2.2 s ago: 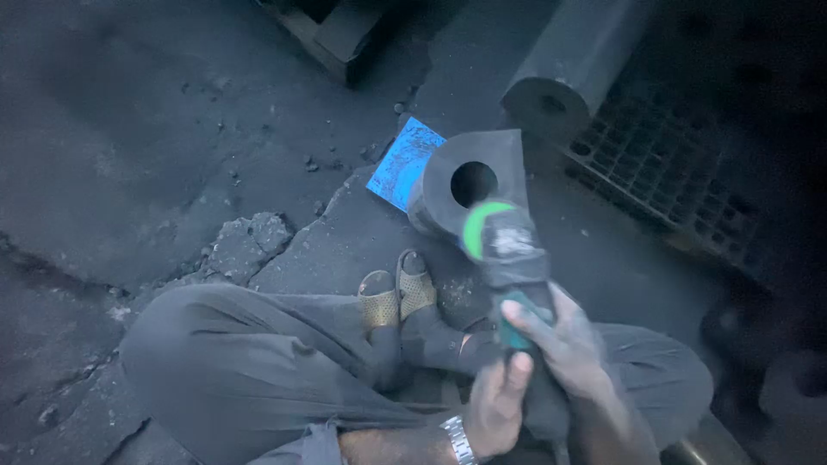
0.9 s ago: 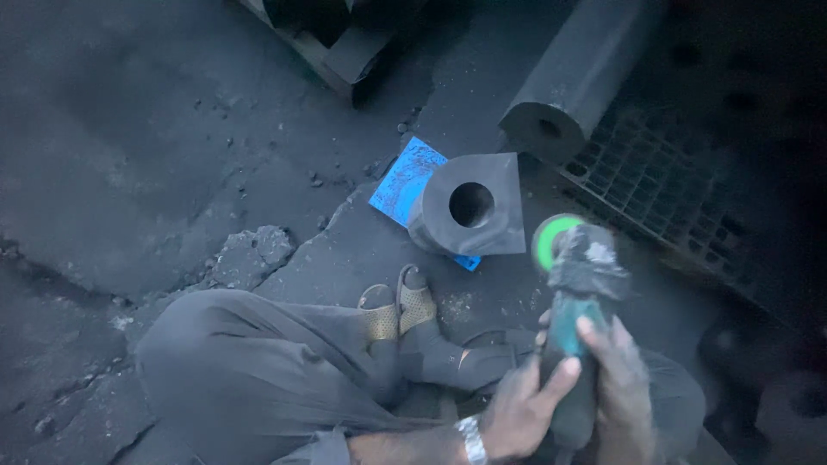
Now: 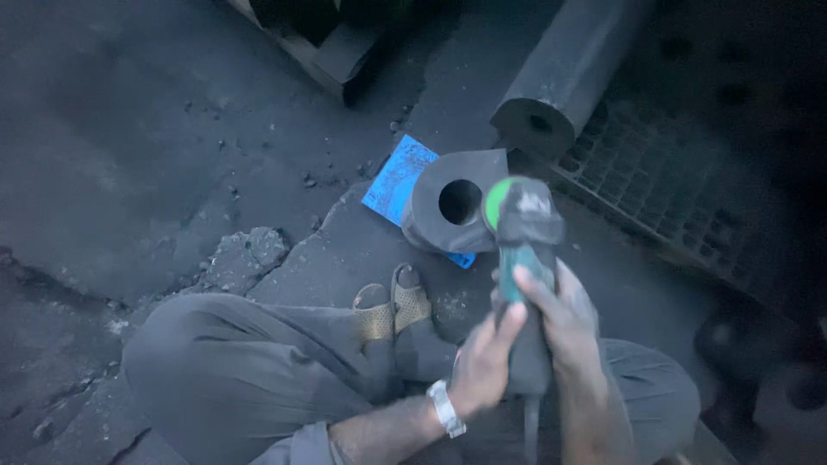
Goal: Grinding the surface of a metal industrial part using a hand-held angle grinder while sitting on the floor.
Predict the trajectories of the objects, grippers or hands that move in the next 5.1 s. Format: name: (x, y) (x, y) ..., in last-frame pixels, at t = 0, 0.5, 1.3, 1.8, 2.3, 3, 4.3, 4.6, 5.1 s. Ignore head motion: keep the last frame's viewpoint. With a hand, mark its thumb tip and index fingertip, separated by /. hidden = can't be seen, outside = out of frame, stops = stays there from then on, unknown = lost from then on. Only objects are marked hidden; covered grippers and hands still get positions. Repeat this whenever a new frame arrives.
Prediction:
angle grinder with green disc: (526, 274) (516, 273) (523, 259) (519, 253) (530, 248) (529, 270) (594, 365) (582, 367) (537, 342)
dark metal block with bore hole: (456, 203) (456, 203) (456, 203) (456, 203) (456, 203) (456, 203) (456, 203) (463, 211) (455, 222)
left hand: (514, 309)/(528, 318) (503, 306)/(521, 312) (516, 293)/(528, 298) (511, 292)/(522, 307) (528, 285)/(534, 298) (520, 304)/(529, 307) (534, 279)/(483, 232) (505, 266)/(470, 217) (509, 354)/(501, 356)
right hand: (525, 269)/(515, 260) (513, 272)/(509, 267) (517, 258)/(506, 248) (503, 261)/(500, 248) (524, 251)/(513, 240) (528, 262)/(516, 256) (614, 371)/(580, 344) (596, 373)/(564, 347) (540, 349)/(522, 327)

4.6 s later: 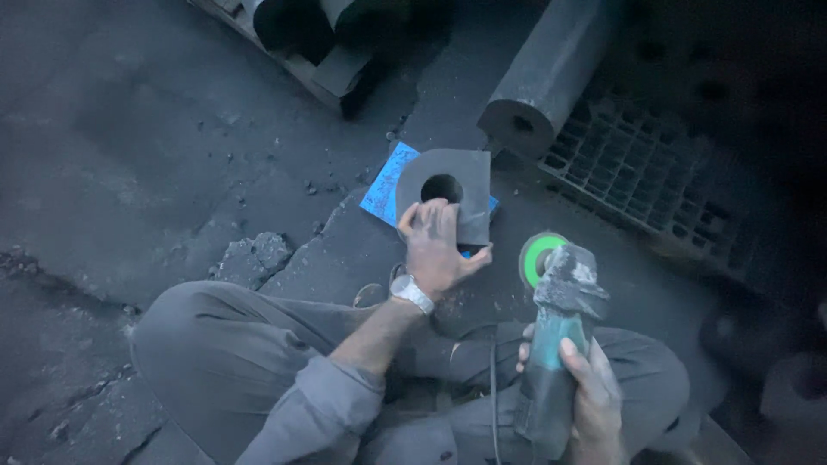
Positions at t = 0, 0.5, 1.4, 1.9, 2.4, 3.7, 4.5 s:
angle grinder with green disc: (558, 338) (514, 316) (487, 316) (507, 327) (496, 317) (555, 302) (513, 322)
left hand: (487, 250)/(451, 205) (488, 328)/(484, 334) (478, 358)/(507, 373) (490, 364)/(503, 392) (485, 358)/(509, 362) (547, 360)/(554, 343) (503, 346)/(526, 360)
right hand: (569, 341)/(543, 323) (514, 318)/(500, 303) (478, 322)/(477, 307) (494, 328)/(492, 316) (488, 319)/(483, 309) (549, 298)/(546, 286) (507, 309)/(502, 308)

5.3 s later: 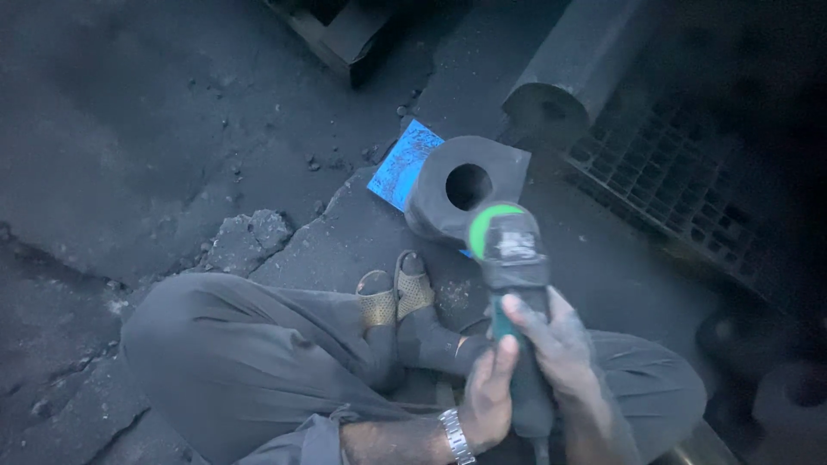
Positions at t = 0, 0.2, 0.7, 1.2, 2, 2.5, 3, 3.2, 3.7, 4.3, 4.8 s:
angle grinder with green disc: (518, 310) (534, 318) (523, 315) (512, 306) (511, 301) (529, 304) (528, 302) (546, 294) (536, 295) (518, 308) (526, 314)
left hand: (509, 340)/(539, 349) (518, 341)/(537, 357) (507, 339)/(528, 341) (502, 336)/(530, 344) (498, 330)/(533, 351) (519, 331)/(543, 351) (521, 327)/(553, 346) (531, 320)/(556, 339) (523, 324)/(553, 331) (507, 337)/(544, 348) (509, 338)/(550, 341)
right hand: (513, 299)/(508, 296) (528, 305)/(519, 304) (515, 298)/(506, 297) (505, 294)/(499, 294) (503, 286)/(499, 287) (524, 288)/(515, 290) (524, 287)/(519, 283) (535, 278)/(528, 280) (529, 282)/(521, 282) (512, 297)/(509, 292) (515, 300)/(516, 298)

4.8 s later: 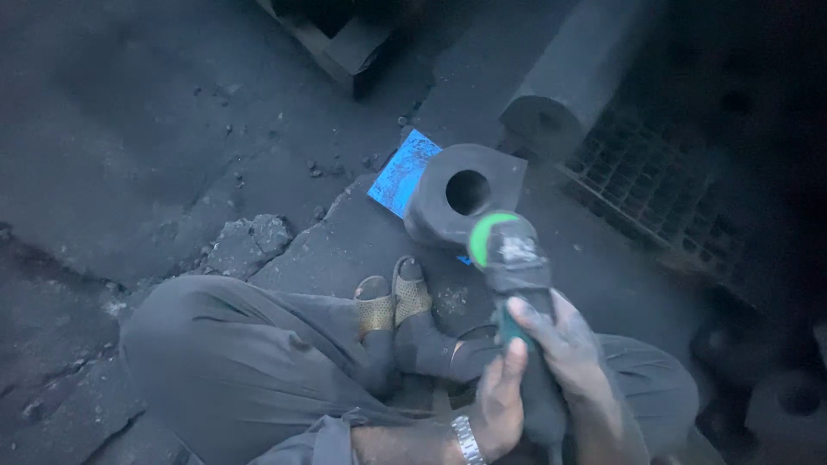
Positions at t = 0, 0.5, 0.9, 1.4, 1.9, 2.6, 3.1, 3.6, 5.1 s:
angle grinder with green disc: (523, 319) (527, 322) (521, 322) (520, 320) (508, 305) (539, 303) (532, 335) (529, 309) (533, 342)
left hand: (507, 342)/(546, 346) (511, 344)/(543, 338) (504, 345)/(534, 337) (509, 342)/(532, 344) (499, 334)/(532, 344) (522, 321)/(544, 349) (524, 362)/(547, 360) (520, 337)/(550, 335) (523, 369)/(537, 354)
right hand: (512, 305)/(514, 304) (516, 306)/(511, 307) (509, 305)/(507, 305) (516, 304)/(510, 305) (503, 292)/(501, 287) (533, 288)/(522, 290) (531, 320)/(520, 317) (525, 294)/(522, 294) (533, 329)/(518, 325)

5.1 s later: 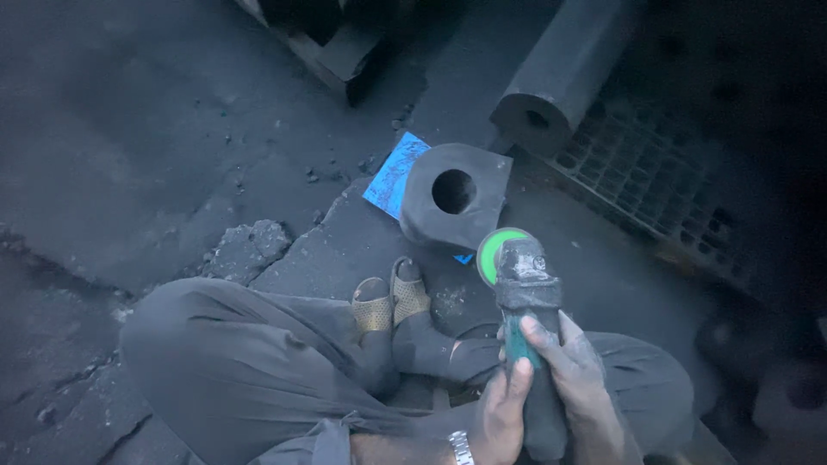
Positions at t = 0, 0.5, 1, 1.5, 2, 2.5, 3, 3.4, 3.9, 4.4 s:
angle grinder with green disc: (530, 335) (520, 324) (512, 320) (601, 331) (577, 329) (573, 326) (554, 311) (523, 307) (515, 302) (522, 284)
dark metal block with bore hole: (454, 196) (454, 196) (454, 196) (454, 196) (466, 184) (465, 188) (460, 199) stops
left hand: (520, 360)/(536, 347) (509, 353)/(538, 347) (504, 349)/(536, 340) (525, 292)/(475, 243) (462, 260)/(474, 199) (479, 269)/(470, 209) (540, 367)/(529, 360) (538, 374)/(540, 362) (528, 361)/(536, 336) (529, 342)/(542, 345)
right hand: (529, 320)/(515, 318) (516, 308)/(505, 308) (507, 304)/(503, 299) (623, 311)/(589, 305) (584, 317)/(564, 305) (581, 310)/(560, 301) (559, 295)/(541, 286) (509, 296)/(509, 288) (505, 289)/(510, 280) (505, 276)/(511, 272)

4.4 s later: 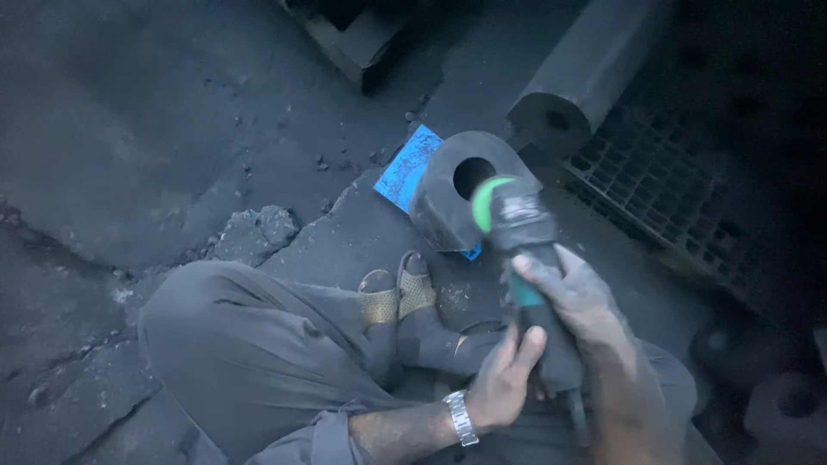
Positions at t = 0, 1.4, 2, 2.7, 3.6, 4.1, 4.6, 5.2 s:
angle grinder with green disc: (530, 276) (532, 293) (510, 296) (559, 297) (535, 313) (594, 337) (578, 337) (599, 338)
dark metal block with bore hole: (470, 187) (470, 187) (470, 187) (470, 187) (470, 187) (474, 187) (470, 181) (481, 226)
left hand: (535, 333)/(545, 337) (534, 352)/(539, 348) (521, 352)/(534, 341) (550, 354)/(551, 355) (530, 355)/(532, 363) (507, 253)/(483, 201) (507, 225)/(486, 194) (447, 187)/(431, 194)
right hand: (515, 267)/(518, 264) (519, 285)/(522, 282) (499, 283)/(506, 274) (554, 280)/(545, 279) (526, 299)/(516, 299) (627, 329)/(586, 319) (601, 328)/(564, 324) (630, 338)/(597, 316)

